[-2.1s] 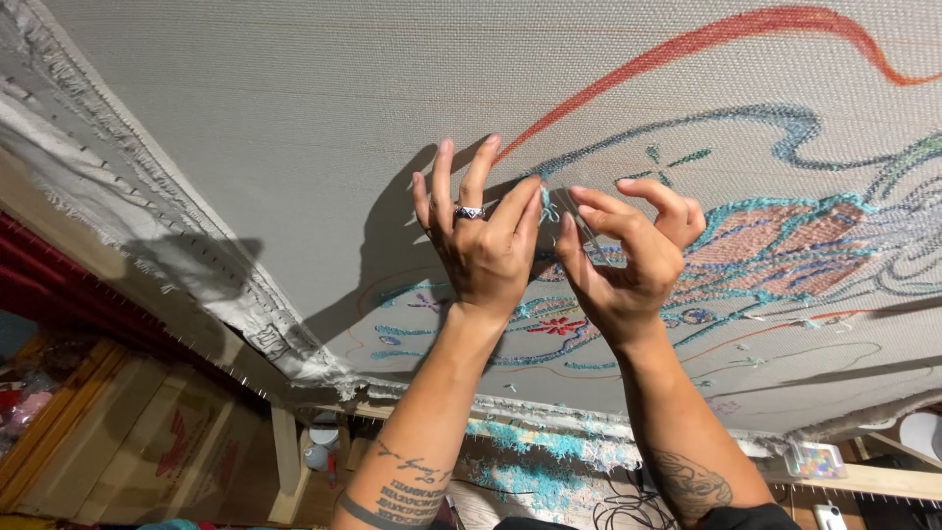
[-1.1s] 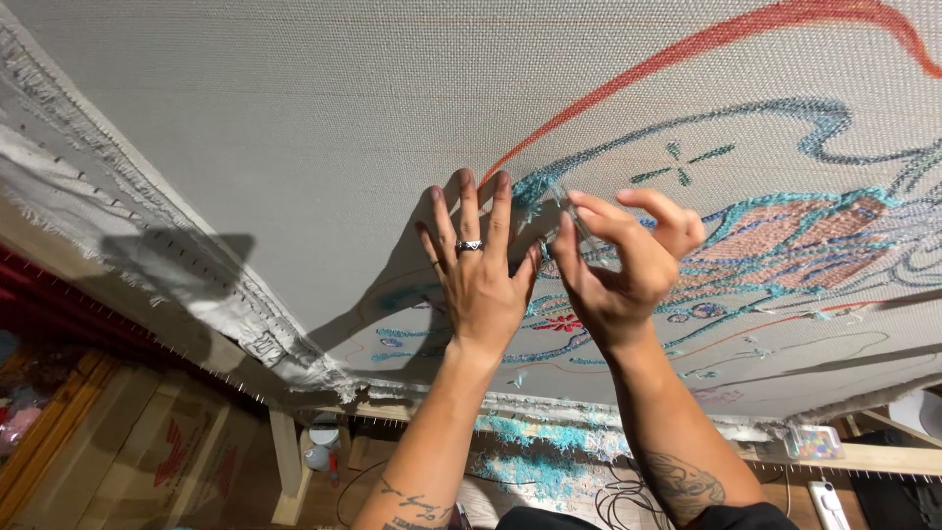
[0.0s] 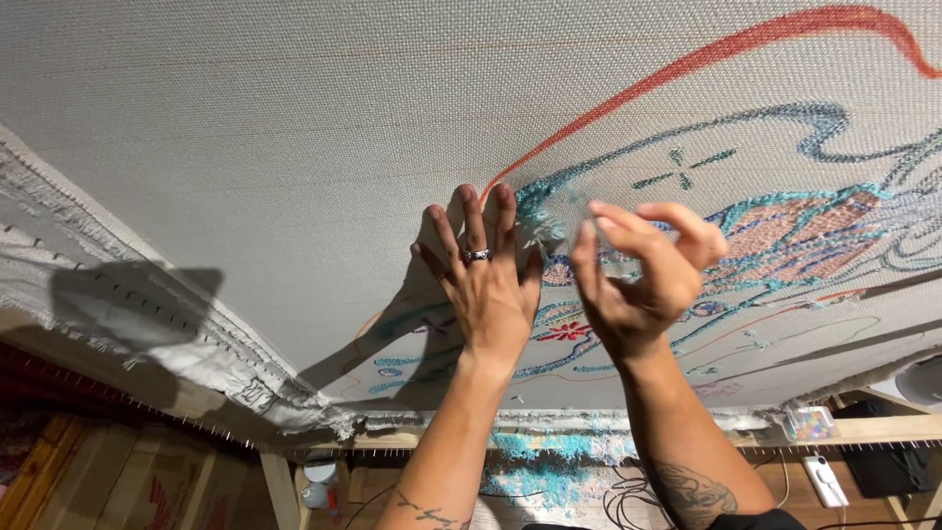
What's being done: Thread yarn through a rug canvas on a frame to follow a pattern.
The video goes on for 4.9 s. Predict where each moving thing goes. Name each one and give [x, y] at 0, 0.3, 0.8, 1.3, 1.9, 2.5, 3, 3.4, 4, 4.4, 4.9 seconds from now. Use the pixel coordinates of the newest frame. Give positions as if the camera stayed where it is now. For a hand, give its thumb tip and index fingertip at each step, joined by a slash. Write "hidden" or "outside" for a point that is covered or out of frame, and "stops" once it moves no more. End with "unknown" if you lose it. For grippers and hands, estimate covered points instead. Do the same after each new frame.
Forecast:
metal tweezers: [595, 230] [567, 225] [567, 228] [567, 230] [571, 228] [564, 234] [577, 236] [571, 224] [567, 219] [578, 256] [570, 234]
left hand: [548, 245]/[510, 188] [546, 245]/[507, 193] [546, 251]/[508, 194] [556, 250]/[514, 191] [539, 261]/[514, 193] [522, 265]/[511, 194] [547, 259]/[513, 193] [545, 259]/[513, 195] [548, 255]/[513, 199] [548, 254]/[512, 193] [541, 257]/[514, 194]
right hand: [587, 217]/[594, 225] [559, 211]/[559, 220] [554, 211]/[557, 220] [555, 210]/[561, 218] [562, 206]/[561, 217] [552, 214]/[557, 216] [568, 222]/[576, 227] [566, 207]/[565, 218] [555, 200]/[561, 208] [555, 242]/[563, 243] [554, 214]/[555, 221]

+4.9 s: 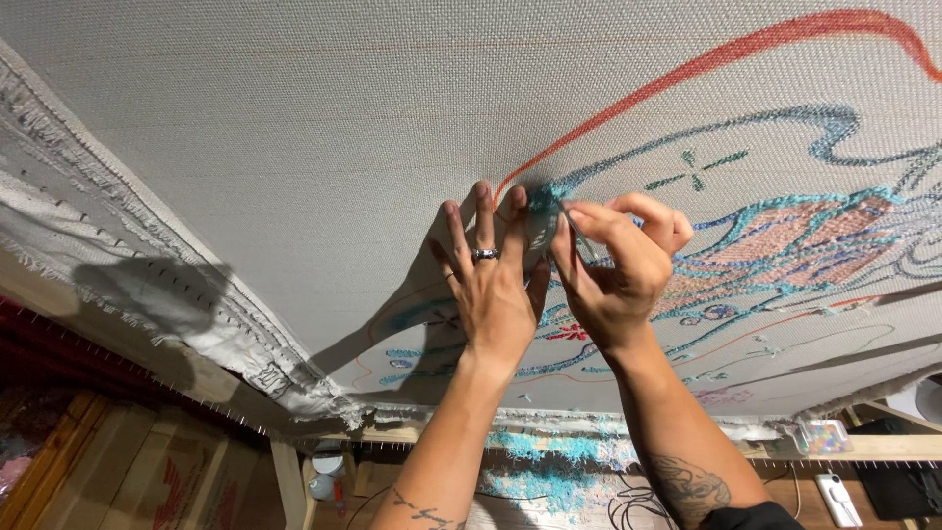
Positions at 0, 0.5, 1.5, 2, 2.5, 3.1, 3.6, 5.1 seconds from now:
metal tweezers: [575, 231] [580, 222] [588, 221] [670, 246] [572, 223] [590, 230] [592, 232] [612, 233]
left hand: [547, 255]/[523, 192] [543, 260]/[524, 193] [533, 260]/[522, 195] [544, 271]/[524, 197] [539, 273]/[526, 201] [544, 269]/[525, 200] stops
right hand: [560, 211]/[561, 218] [561, 204]/[571, 211] [559, 202]/[566, 209] [625, 252]/[645, 237] [557, 205]/[566, 212] [573, 210]/[582, 219] [585, 208]/[584, 225] [604, 206]/[602, 218]

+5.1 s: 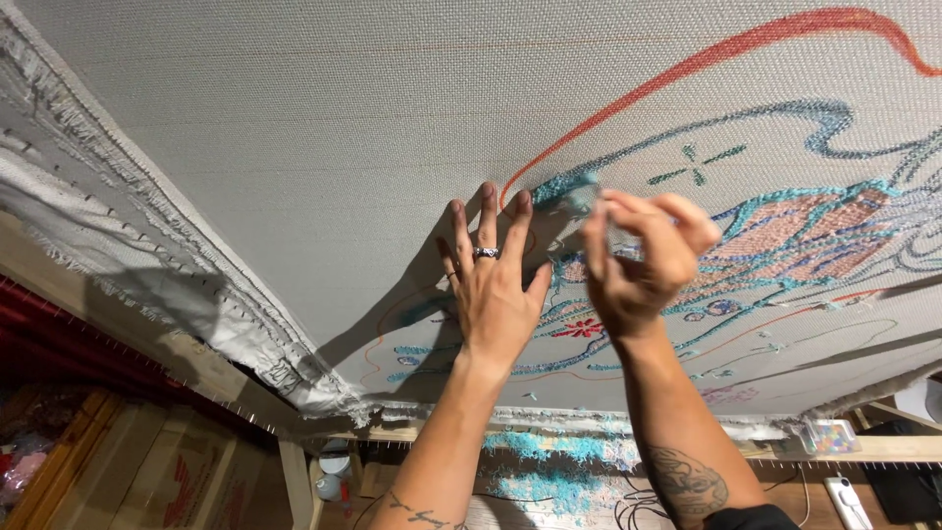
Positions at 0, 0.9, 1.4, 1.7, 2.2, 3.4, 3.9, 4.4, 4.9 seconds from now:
metal tweezers: [609, 225] [603, 225] [582, 217] [623, 233] [581, 214] [624, 227] [587, 221] [598, 233] [610, 225]
left hand: [548, 265]/[529, 194] [547, 267]/[532, 194] [531, 281]/[534, 197] [547, 271]/[536, 196] [534, 278]/[534, 198] [546, 266]/[529, 193] [524, 280]/[528, 196] [549, 266]/[534, 197] [551, 270]/[537, 198]
right hand: [602, 199]/[600, 211] [599, 201]/[601, 218] [570, 195]/[573, 209] [613, 208]/[611, 218] [570, 195]/[574, 207] [612, 206]/[614, 208] [570, 194]/[568, 204] [582, 212]/[589, 222] [595, 202]/[596, 215]

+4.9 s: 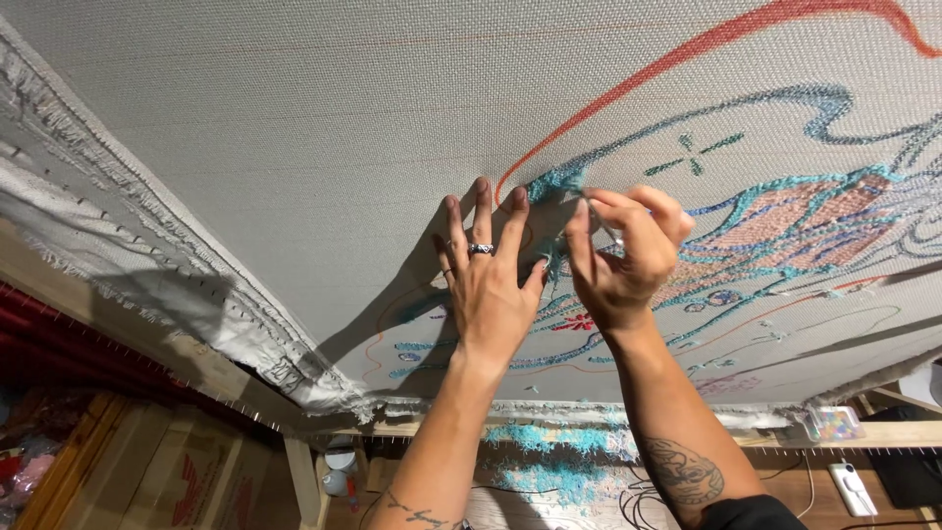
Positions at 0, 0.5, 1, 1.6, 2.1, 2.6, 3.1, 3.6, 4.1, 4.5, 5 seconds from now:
metal tweezers: [598, 216] [576, 212] [658, 225] [644, 226] [644, 214] [640, 214] [597, 215] [606, 219] [585, 210] [585, 222] [613, 218]
left hand: [543, 263]/[526, 192] [539, 273]/[526, 196] [541, 258]/[519, 203] [561, 194]/[555, 192] [560, 206]/[551, 201] [561, 252]/[564, 244] [546, 245]/[534, 253] [547, 206]/[527, 205] [539, 209]/[529, 200] [532, 215]/[512, 194] [526, 217]/[507, 178]
right hand: [582, 194]/[583, 206] [563, 193]/[569, 205] [630, 198]/[639, 207] [616, 226]/[632, 226] [622, 201]/[630, 207] [619, 207]/[612, 191] [576, 208]/[572, 194] [594, 217]/[589, 202] [573, 205]/[572, 194] [569, 212]/[570, 202] [603, 211]/[606, 201]

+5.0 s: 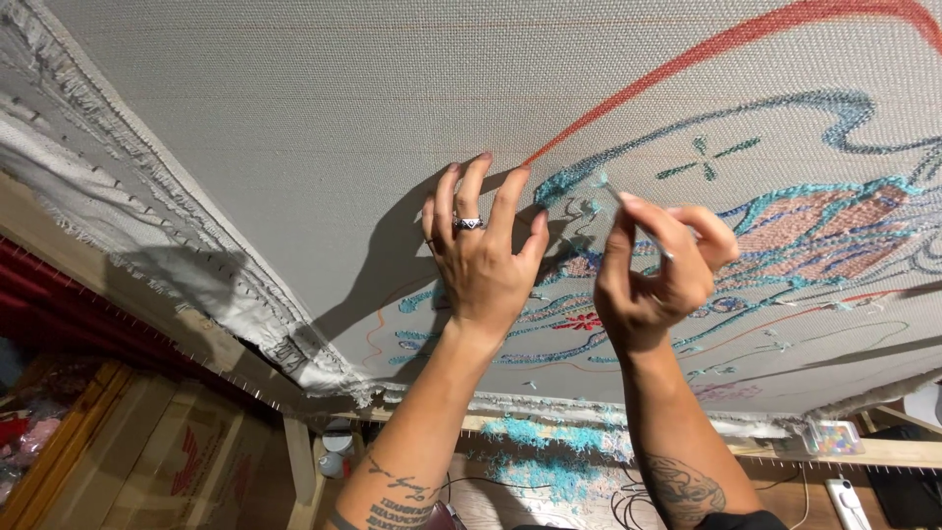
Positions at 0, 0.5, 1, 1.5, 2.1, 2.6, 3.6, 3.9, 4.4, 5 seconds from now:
metal tweezers: [633, 216] [594, 211] [590, 209] [597, 214] [591, 214] [598, 217] [601, 208] [592, 215] [605, 219] [588, 213]
right hand: [623, 209]/[627, 198] [584, 205]/[580, 195] [577, 201]/[579, 192] [581, 206]/[587, 197] [575, 205]/[577, 195] [582, 209]/[586, 197] [594, 206]/[592, 190] [576, 205]/[579, 194] [587, 210]/[591, 198] [572, 201]/[575, 188]

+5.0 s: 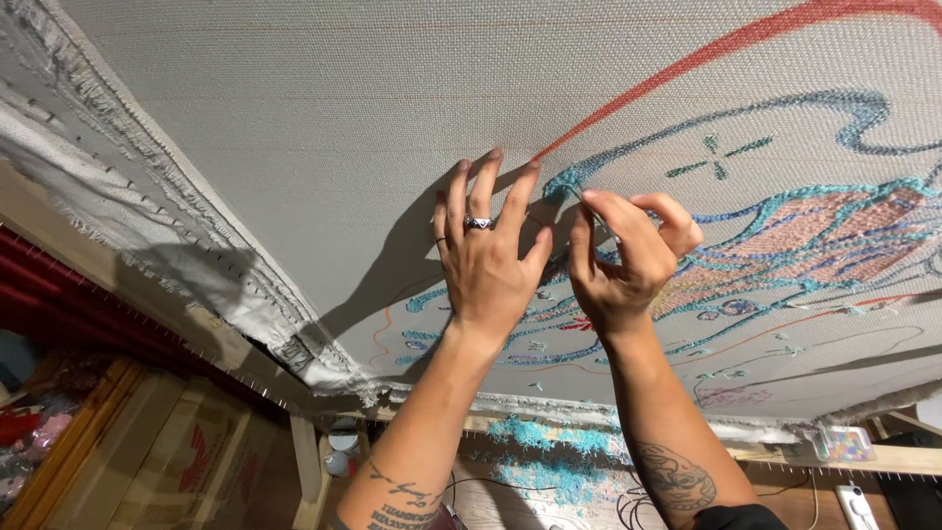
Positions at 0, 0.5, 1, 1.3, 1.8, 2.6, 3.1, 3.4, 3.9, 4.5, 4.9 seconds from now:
metal tweezers: [595, 215] [632, 215] [625, 217] [640, 225] [604, 217] [602, 214] [601, 211] [631, 218] [628, 207] [614, 213] [605, 216]
left hand: [546, 230]/[535, 167] [548, 233]/[539, 169] [549, 235]/[540, 169] [556, 231]/[539, 170] [563, 223]/[541, 170] [568, 220]/[557, 164] [569, 207]/[570, 146] stops
right hand: [579, 203]/[582, 190] [625, 210]/[626, 203] [612, 206]/[609, 193] [614, 214]/[618, 204] [584, 204]/[583, 194] [572, 202]/[584, 189] [569, 205]/[584, 188] [612, 205]/[618, 198] [608, 206]/[619, 193] [595, 201]/[599, 189] [576, 200]/[588, 187]

